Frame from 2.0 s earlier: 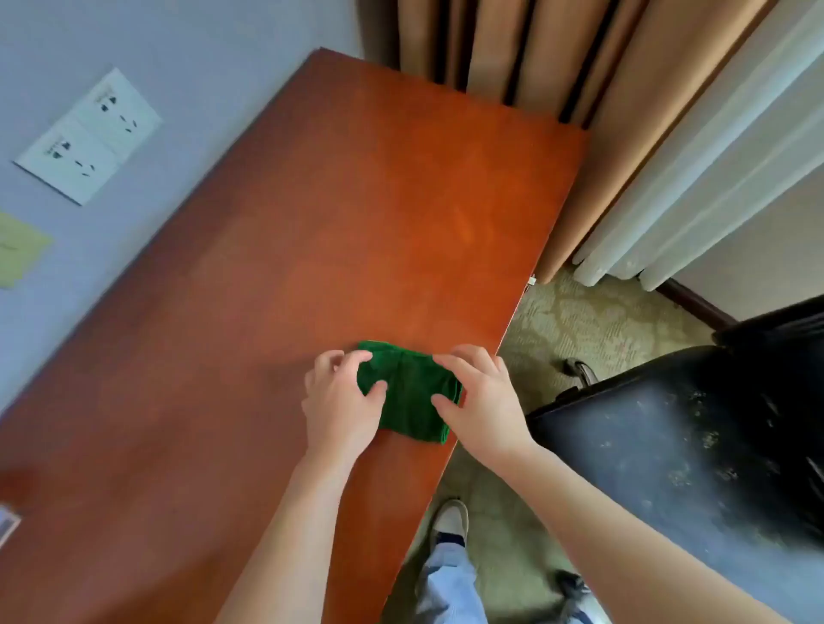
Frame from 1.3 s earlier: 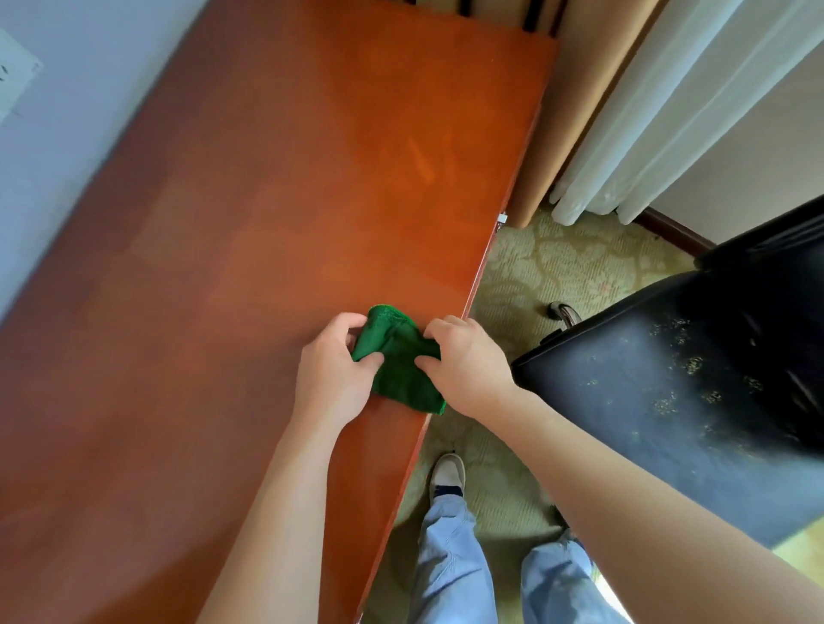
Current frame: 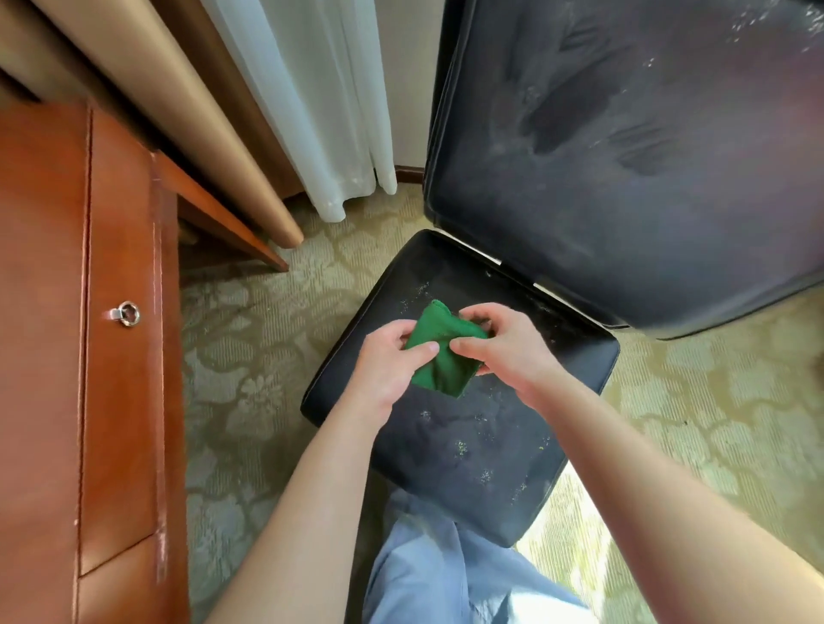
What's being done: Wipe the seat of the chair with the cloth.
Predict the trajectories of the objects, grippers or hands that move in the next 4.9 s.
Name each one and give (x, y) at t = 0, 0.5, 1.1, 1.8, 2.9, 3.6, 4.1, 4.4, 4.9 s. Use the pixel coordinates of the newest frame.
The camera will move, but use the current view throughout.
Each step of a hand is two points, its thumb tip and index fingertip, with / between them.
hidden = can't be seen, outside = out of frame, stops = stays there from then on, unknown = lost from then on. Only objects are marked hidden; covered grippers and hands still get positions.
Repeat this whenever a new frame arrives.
green cloth: (443, 347) (428, 302) (452, 285) (443, 267) (408, 333) (408, 274) (385, 332) (387, 342) (471, 260)
left hand: (434, 346)/(436, 330) (417, 299)/(419, 285) (409, 289)/(409, 280) (372, 310)/(372, 292) (372, 311)/(371, 292) (360, 324)/(362, 303) (361, 324)/(364, 303) (361, 325)/(364, 304) (397, 288)/(387, 267)
right hand: (453, 343)/(457, 317) (428, 301)/(422, 297) (449, 290)/(451, 274) (444, 276)/(451, 267) (426, 329)/(402, 319) (422, 281)/(411, 261) (399, 333)/(381, 327) (404, 335)/(381, 331) (483, 274)/(485, 264)

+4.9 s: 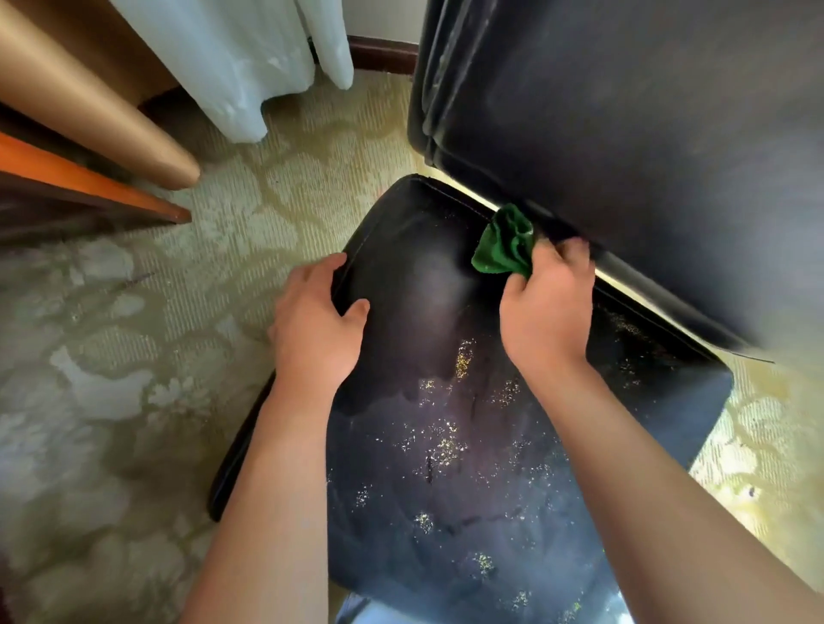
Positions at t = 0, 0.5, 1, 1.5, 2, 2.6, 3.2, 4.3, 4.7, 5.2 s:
green cloth: (505, 243) (436, 226) (452, 215) (380, 254) (409, 265) (320, 394) (339, 390) (293, 443) (311, 409) (321, 563)
left hand: (362, 299)/(340, 255) (362, 298)/(345, 252) (362, 297)/(342, 249) (362, 296)/(347, 249) (300, 331)/(309, 285) (269, 374)/(295, 338) (251, 525)/(211, 501) (240, 525)/(220, 489) (236, 529)/(214, 494) (236, 532)/(211, 497)
right hand: (531, 277)/(532, 251) (464, 244)/(450, 202) (479, 245)/(469, 215) (403, 259)/(372, 219) (443, 289)/(405, 258) (346, 400)/(311, 364) (382, 396)/(326, 373) (328, 453)/(272, 421) (347, 418)/(299, 384) (342, 553)/(308, 545)

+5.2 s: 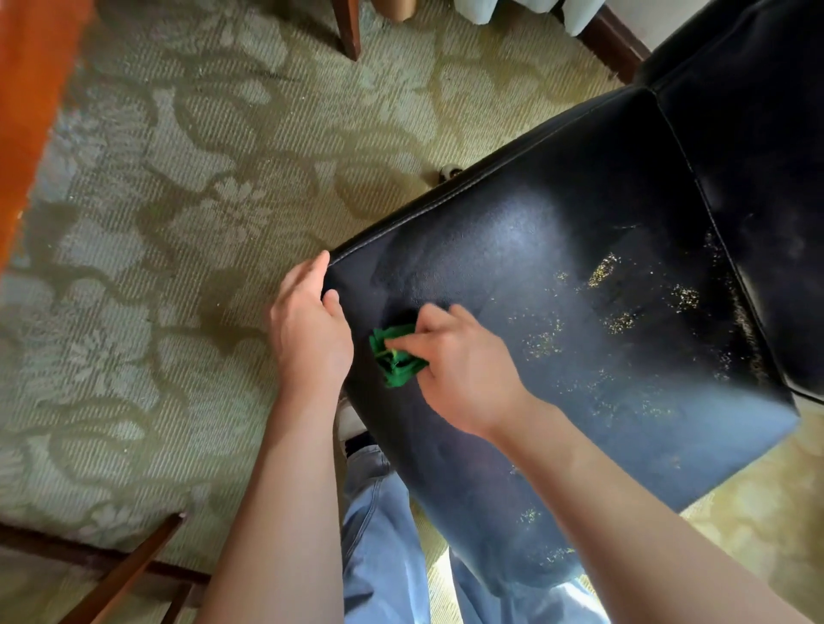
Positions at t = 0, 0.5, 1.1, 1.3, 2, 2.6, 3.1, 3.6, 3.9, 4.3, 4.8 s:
green cloth: (397, 355) (463, 253) (411, 394) (423, 403) (377, 281) (395, 343) (420, 401) (569, 261) (510, 316) (475, 420) (491, 289)
left hand: (324, 290)/(320, 247) (328, 328)/(299, 285) (329, 332)/(303, 284) (325, 329)/(302, 280) (316, 348)/(314, 287) (330, 330)/(324, 275) (341, 343)/(345, 296) (412, 335)/(398, 280) (411, 336)/(397, 280) (412, 346)/(393, 293) (410, 336)/(397, 281)
right hand: (430, 352)/(385, 338) (498, 277)/(456, 226) (449, 391)/(398, 380) (463, 400)/(402, 387) (412, 285)/(365, 266) (445, 337)/(379, 318) (452, 386)/(405, 393) (609, 289)/(570, 243) (556, 334)/(503, 298) (505, 412)/(457, 404) (529, 308)/(489, 266)

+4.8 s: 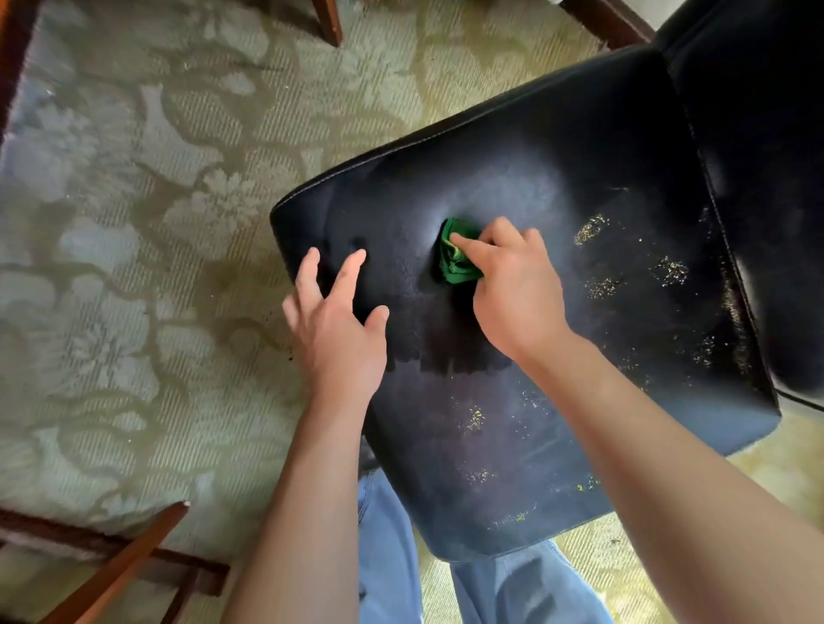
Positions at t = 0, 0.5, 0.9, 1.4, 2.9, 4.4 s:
green cloth: (458, 252) (443, 373) (481, 263) (497, 322) (654, 235) (718, 278)
left hand: (379, 304)/(362, 248) (381, 311)/(362, 255) (379, 305)/(363, 249) (381, 295)/(374, 244) (486, 261)/(500, 210) (563, 271)/(580, 217)
right hand: (498, 270)/(456, 229) (488, 374)/(422, 354) (518, 284)/(474, 242) (529, 330)/(494, 311) (686, 260)/(660, 219) (719, 307)/(735, 278)

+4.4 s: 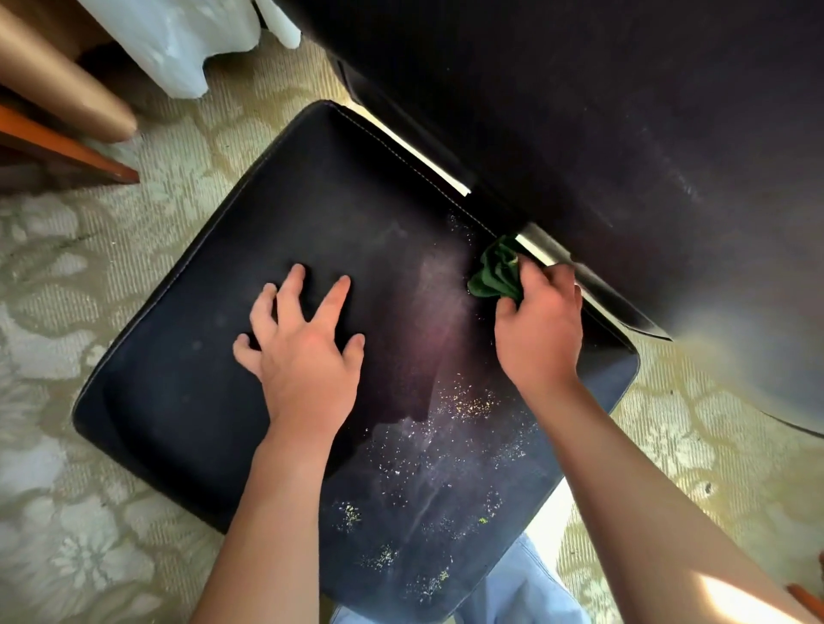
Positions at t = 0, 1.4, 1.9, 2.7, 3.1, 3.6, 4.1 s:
green cloth: (498, 272) (460, 221) (393, 343) (369, 332) (505, 326) (602, 331) (464, 394)
left hand: (358, 340)/(344, 285) (341, 313)/(321, 259) (341, 311)/(318, 257) (334, 313)/(316, 257) (382, 333)/(372, 276) (416, 353)/(415, 302) (417, 350)/(417, 300)
right hand: (510, 299)/(514, 262) (480, 250)/(469, 222) (424, 353)/(377, 318) (392, 338)/(350, 314) (514, 342)/(493, 310) (620, 362)/(613, 339) (489, 405)/(454, 368)

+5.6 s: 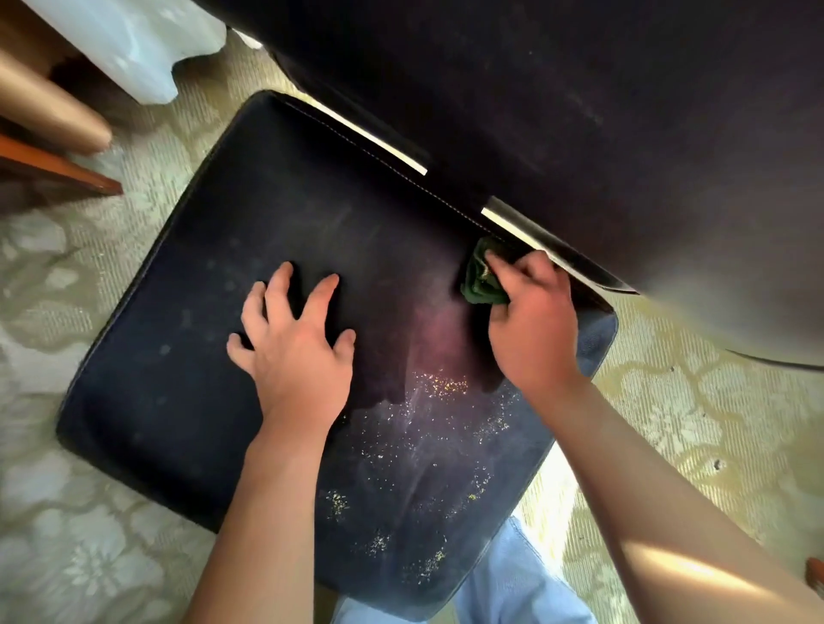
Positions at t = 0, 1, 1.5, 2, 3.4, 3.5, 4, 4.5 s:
green cloth: (485, 273) (461, 355) (516, 411) (522, 391) (368, 512) (383, 458) (362, 408) (310, 503)
left hand: (349, 336)/(331, 283) (347, 383)/(332, 336) (357, 414)/(345, 365) (365, 421)/(350, 381) (248, 518)/(219, 481) (246, 521)/(214, 486) (235, 524)/(212, 488) (219, 524)/(202, 481)
right hand: (509, 305)/(494, 253) (492, 374)/(454, 330) (539, 441)/(506, 385) (551, 419)/(527, 364) (405, 517)/(348, 483) (417, 479)/(366, 436) (391, 426)/(357, 387) (349, 510)/(285, 488)

